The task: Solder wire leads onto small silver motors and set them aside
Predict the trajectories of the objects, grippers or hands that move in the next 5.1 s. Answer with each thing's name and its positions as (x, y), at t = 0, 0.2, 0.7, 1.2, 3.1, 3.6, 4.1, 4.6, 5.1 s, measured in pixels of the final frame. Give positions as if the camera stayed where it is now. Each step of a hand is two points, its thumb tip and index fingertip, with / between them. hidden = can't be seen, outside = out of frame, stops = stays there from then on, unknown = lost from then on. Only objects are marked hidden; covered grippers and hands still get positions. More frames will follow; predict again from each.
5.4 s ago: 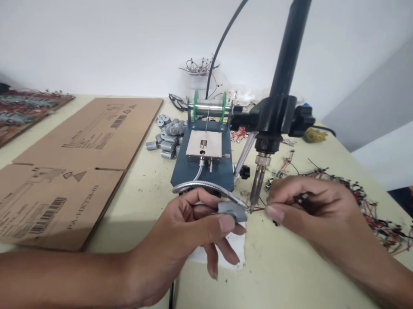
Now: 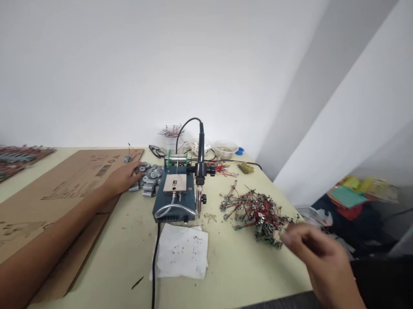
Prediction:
small silver motor: hidden hidden hidden hidden (76, 153) (116, 180) (155, 205) (192, 230) (192, 229)
red wire lead: hidden hidden hidden (232, 176) hidden (229, 173) (213, 205) (206, 226) (206, 225)
left hand: (148, 174)/(146, 169) (147, 172)/(146, 167) (147, 174)/(146, 170) (148, 175)/(147, 170) (94, 146)/(93, 140) unknown
right hand: (275, 231)/(282, 246) (251, 180)/(254, 185) (234, 178)/(236, 179) (234, 175)/(236, 175) unknown

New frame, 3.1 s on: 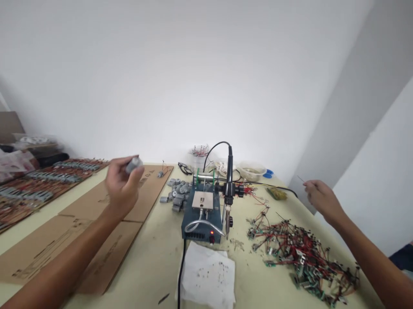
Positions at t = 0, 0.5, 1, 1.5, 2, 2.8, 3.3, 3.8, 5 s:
small silver motor: (133, 165) (157, 189) (186, 216) (219, 249) (219, 247) (219, 239) stops
red wire lead: hidden (257, 194) (241, 227) (233, 247) (233, 246) (235, 236) stops

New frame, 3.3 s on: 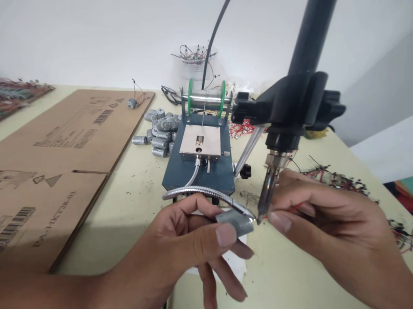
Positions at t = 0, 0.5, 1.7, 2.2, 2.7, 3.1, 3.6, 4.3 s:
left hand: (244, 221)/(229, 233) (240, 224)/(223, 234) (244, 227)/(225, 233) (244, 228)/(228, 235) (248, 229)/(226, 229) (250, 228)/(230, 235) (249, 235)/(233, 244) (247, 230)/(229, 234)
right hand: (263, 208)/(269, 221) (259, 209)/(268, 221) (260, 211)/(271, 225) (258, 210)/(267, 225) (264, 212)/(274, 223) (266, 213)/(277, 227) (266, 214)/(277, 223) (264, 218)/(275, 226)

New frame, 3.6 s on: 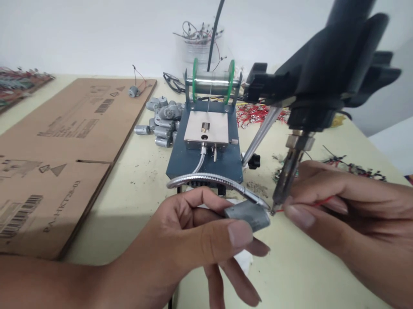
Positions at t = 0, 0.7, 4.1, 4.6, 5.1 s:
small silver motor: (248, 216) (248, 219) outside (247, 243) (245, 231)
red wire lead: (284, 208) (283, 210) hidden (295, 282) (272, 232)
wire lead with green circuit board: hidden hidden outside (305, 290) (325, 269)
left hand: (264, 227)/(243, 235) (261, 222)/(239, 226) outside/(255, 278) (252, 239)/(245, 232) (253, 226)/(236, 227)

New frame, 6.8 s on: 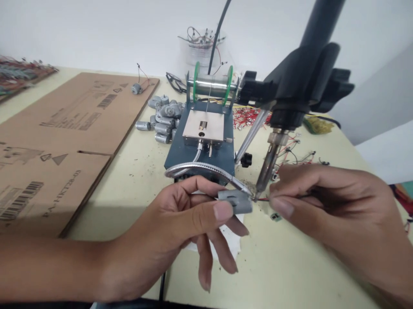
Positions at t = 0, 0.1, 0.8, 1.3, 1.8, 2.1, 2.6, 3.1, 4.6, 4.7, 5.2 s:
wire lead with green circuit board: (276, 215) (276, 215) (274, 215) (275, 215) (275, 215) (263, 204) stops
right hand: (263, 203)/(273, 209) (260, 207)/(273, 209) (258, 209)/(276, 211) (261, 200)/(276, 210) (263, 206)/(279, 212) (260, 207)/(277, 213) (261, 205)/(275, 210) (260, 205)/(274, 210) (259, 207)/(275, 211) (260, 207)/(275, 211) (262, 204)/(279, 214)

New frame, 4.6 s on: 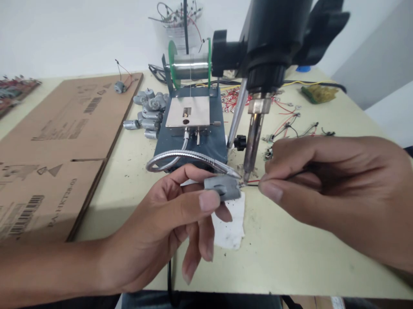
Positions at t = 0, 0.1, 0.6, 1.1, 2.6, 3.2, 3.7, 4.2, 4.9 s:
small silver motor: (223, 188) (223, 188) (224, 189) (223, 186) (221, 190) (226, 200) (227, 216) (222, 228) outside
red wire lead: (252, 181) (252, 181) (253, 182) (253, 179) (250, 187) (253, 197) (252, 204) (259, 214) outside
wire lead with green circuit board: (256, 185) (255, 186) (256, 186) (256, 183) (253, 189) (253, 190) (257, 211) (279, 201) (289, 282)
left hand: (222, 187)/(217, 192) (222, 189)/(216, 193) (224, 187)/(216, 194) (222, 187)/(219, 193) (225, 189)/(207, 193) (225, 192)/(208, 212) (233, 231)/(204, 213) (226, 239)/(199, 227) outside/(210, 302)
right hand: (252, 191)/(269, 192) (253, 189)/(270, 192) (256, 187)/(274, 194) (253, 190)/(272, 194) (249, 194)/(272, 195) (250, 194)/(268, 191) (257, 218)/(277, 213) (296, 211)/(279, 191) (284, 245)/(283, 217)

